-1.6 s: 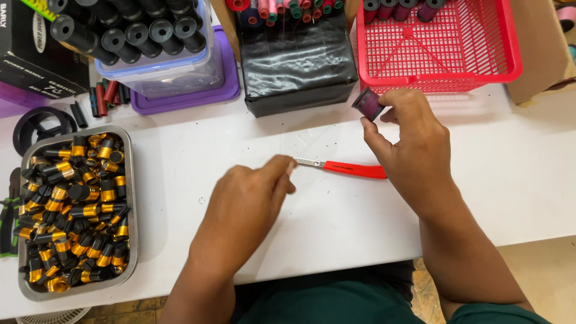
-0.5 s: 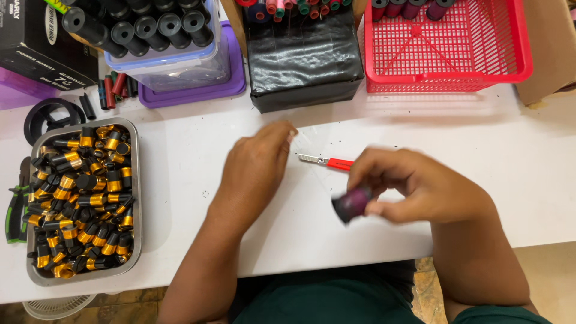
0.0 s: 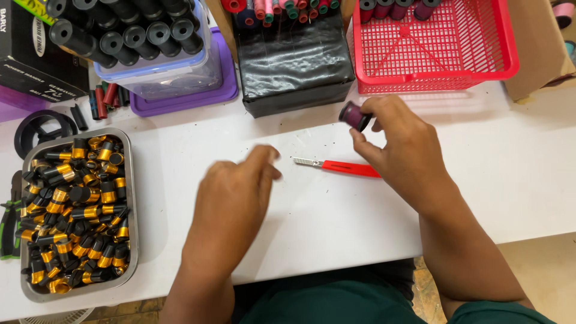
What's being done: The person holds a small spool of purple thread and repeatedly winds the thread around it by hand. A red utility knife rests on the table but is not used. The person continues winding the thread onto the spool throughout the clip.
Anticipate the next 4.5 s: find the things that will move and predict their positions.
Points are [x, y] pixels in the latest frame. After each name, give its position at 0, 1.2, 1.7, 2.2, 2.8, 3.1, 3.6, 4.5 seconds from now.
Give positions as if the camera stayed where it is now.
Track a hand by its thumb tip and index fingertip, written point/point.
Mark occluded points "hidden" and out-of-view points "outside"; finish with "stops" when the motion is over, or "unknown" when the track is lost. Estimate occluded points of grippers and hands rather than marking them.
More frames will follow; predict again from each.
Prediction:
small black spool of purple thread: [356, 116] [340, 206] [351, 118] [372, 100] [353, 167] [330, 191] [361, 105] [385, 95]
left hand: [266, 166]/[273, 159] [271, 133]/[278, 125] [263, 158]/[271, 149] [280, 174]/[280, 177] [274, 141]/[278, 140] [250, 120]/[257, 118] [279, 160]/[287, 165] [290, 160]/[282, 165]
right hand: [358, 132]/[362, 112] [356, 210]/[338, 193] [352, 133]/[357, 116] [370, 116]/[387, 97] [370, 175]/[358, 156] [335, 202]/[333, 185] [360, 119]/[375, 102] [378, 117]/[407, 93]

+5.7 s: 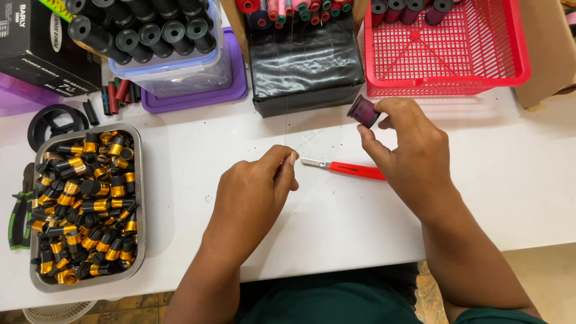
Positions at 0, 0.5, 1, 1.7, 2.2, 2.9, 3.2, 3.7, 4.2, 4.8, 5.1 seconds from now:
small black spool of purple thread: [364, 112] [383, 103] [374, 121] [339, 161] [370, 109] [378, 111] [372, 120] [334, 209] [362, 114] [379, 111] [382, 114]
left hand: [288, 162]/[291, 166] [295, 157]/[291, 164] [293, 148]/[294, 155] [267, 122]/[274, 120] [295, 166]/[287, 186] [299, 160]/[303, 162] [298, 154]/[300, 157] [279, 131]/[282, 130] [295, 163]/[301, 168] [307, 166]/[307, 167] [298, 154]/[299, 147]
right hand: [366, 127]/[377, 111] [379, 123]/[404, 101] [379, 140]/[395, 116] [346, 176]/[342, 160] [372, 123]/[384, 106] [374, 131]/[399, 108] [375, 140]/[391, 115] [346, 217]/[337, 205] [364, 129]/[374, 114] [375, 127]/[397, 108] [381, 135]/[404, 110]

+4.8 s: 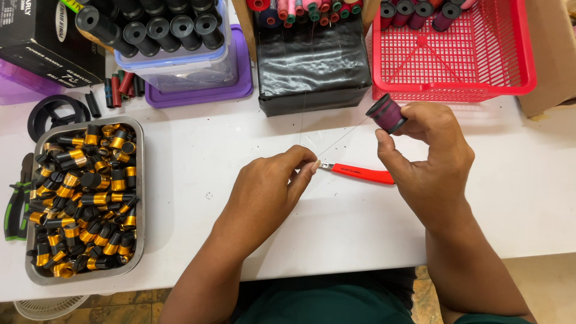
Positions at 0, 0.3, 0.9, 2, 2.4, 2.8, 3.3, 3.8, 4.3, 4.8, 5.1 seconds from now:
small black spool of purple thread: [387, 114] [390, 117] [390, 120] [364, 128] [373, 122] [397, 116] [400, 112] [365, 133] [352, 146] [360, 132] [358, 134]
left hand: [312, 167]/[312, 168] [303, 154]/[303, 148] [309, 156]/[313, 149] [304, 173]/[308, 175] [310, 176]/[311, 178] [301, 160]/[303, 148] [304, 152]/[305, 147] [297, 150]/[291, 111] [339, 164]/[339, 130] [334, 158]/[338, 136] [341, 165]/[344, 139]
right hand: [382, 130]/[406, 112] [387, 139]/[412, 114] [388, 140]/[412, 117] [366, 142]/[375, 127] [373, 135]/[390, 120] [393, 136]/[420, 114] [404, 126]/[408, 99] [368, 145]/[363, 120] [358, 155]/[348, 135] [354, 144]/[354, 115] [351, 146]/[350, 120]

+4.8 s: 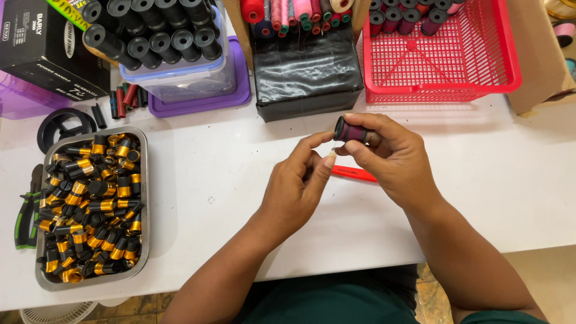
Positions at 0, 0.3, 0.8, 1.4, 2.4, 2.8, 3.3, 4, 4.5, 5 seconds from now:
left hand: [328, 158]/[331, 137] [335, 164]/[337, 140] [333, 164]/[336, 137] [331, 163]/[333, 135] [332, 166]/[335, 134] [333, 166]/[337, 134] [333, 168]/[336, 134] stops

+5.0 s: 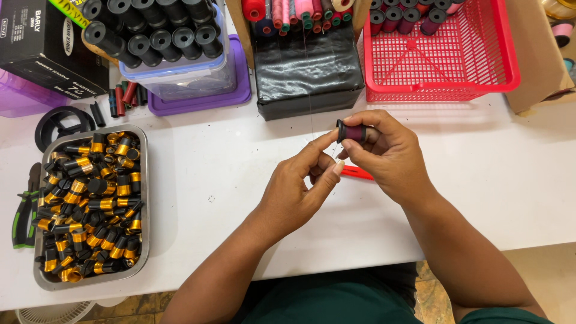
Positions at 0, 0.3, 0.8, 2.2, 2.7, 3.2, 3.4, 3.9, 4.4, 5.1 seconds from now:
small black spool of purple thread: [352, 132] [350, 133] [349, 133] [343, 137] [341, 135] [342, 140] [341, 140] [352, 126] [363, 120] [379, 113]
left hand: [339, 168]/[340, 132] [339, 167]/[339, 130] [335, 166]/[336, 128] [323, 155]/[332, 140] [323, 153]/[331, 140] [324, 154]/[332, 138] [322, 154]/[330, 142] [307, 141]/[305, 129] [330, 164]/[331, 157] [328, 175]/[332, 160]
right hand: [345, 143]/[345, 120] [345, 145]/[346, 121] [348, 145]/[342, 120] [339, 150]/[338, 119] [340, 151]/[337, 120] [337, 153]/[337, 124] [338, 152]/[338, 124] [349, 130]/[352, 109] [355, 128]/[363, 102] [371, 126]/[384, 94]

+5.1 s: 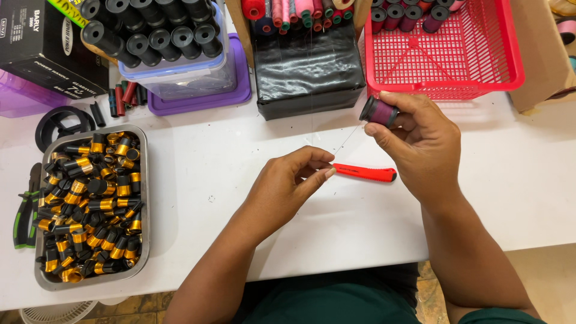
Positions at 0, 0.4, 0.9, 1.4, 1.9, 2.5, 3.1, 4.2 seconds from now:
small black spool of purple thread: [379, 112] [345, 213] [359, 125] [377, 114] [373, 134] [353, 141] [377, 107] [338, 212]
left hand: [328, 175]/[332, 161] [302, 134]/[307, 120] [292, 175]/[295, 171] [310, 173]/[307, 179] [309, 151]/[314, 144] [265, 131]/[271, 118] [301, 165]/[305, 166] [258, 115]/[264, 96]
right hand: [371, 125]/[384, 93] [357, 230]/[337, 204] [354, 138]/[359, 119] [367, 129]/[388, 107] [378, 148]/[379, 126] [350, 153]/[350, 134] [372, 116]/[389, 100] [343, 223]/[331, 205]

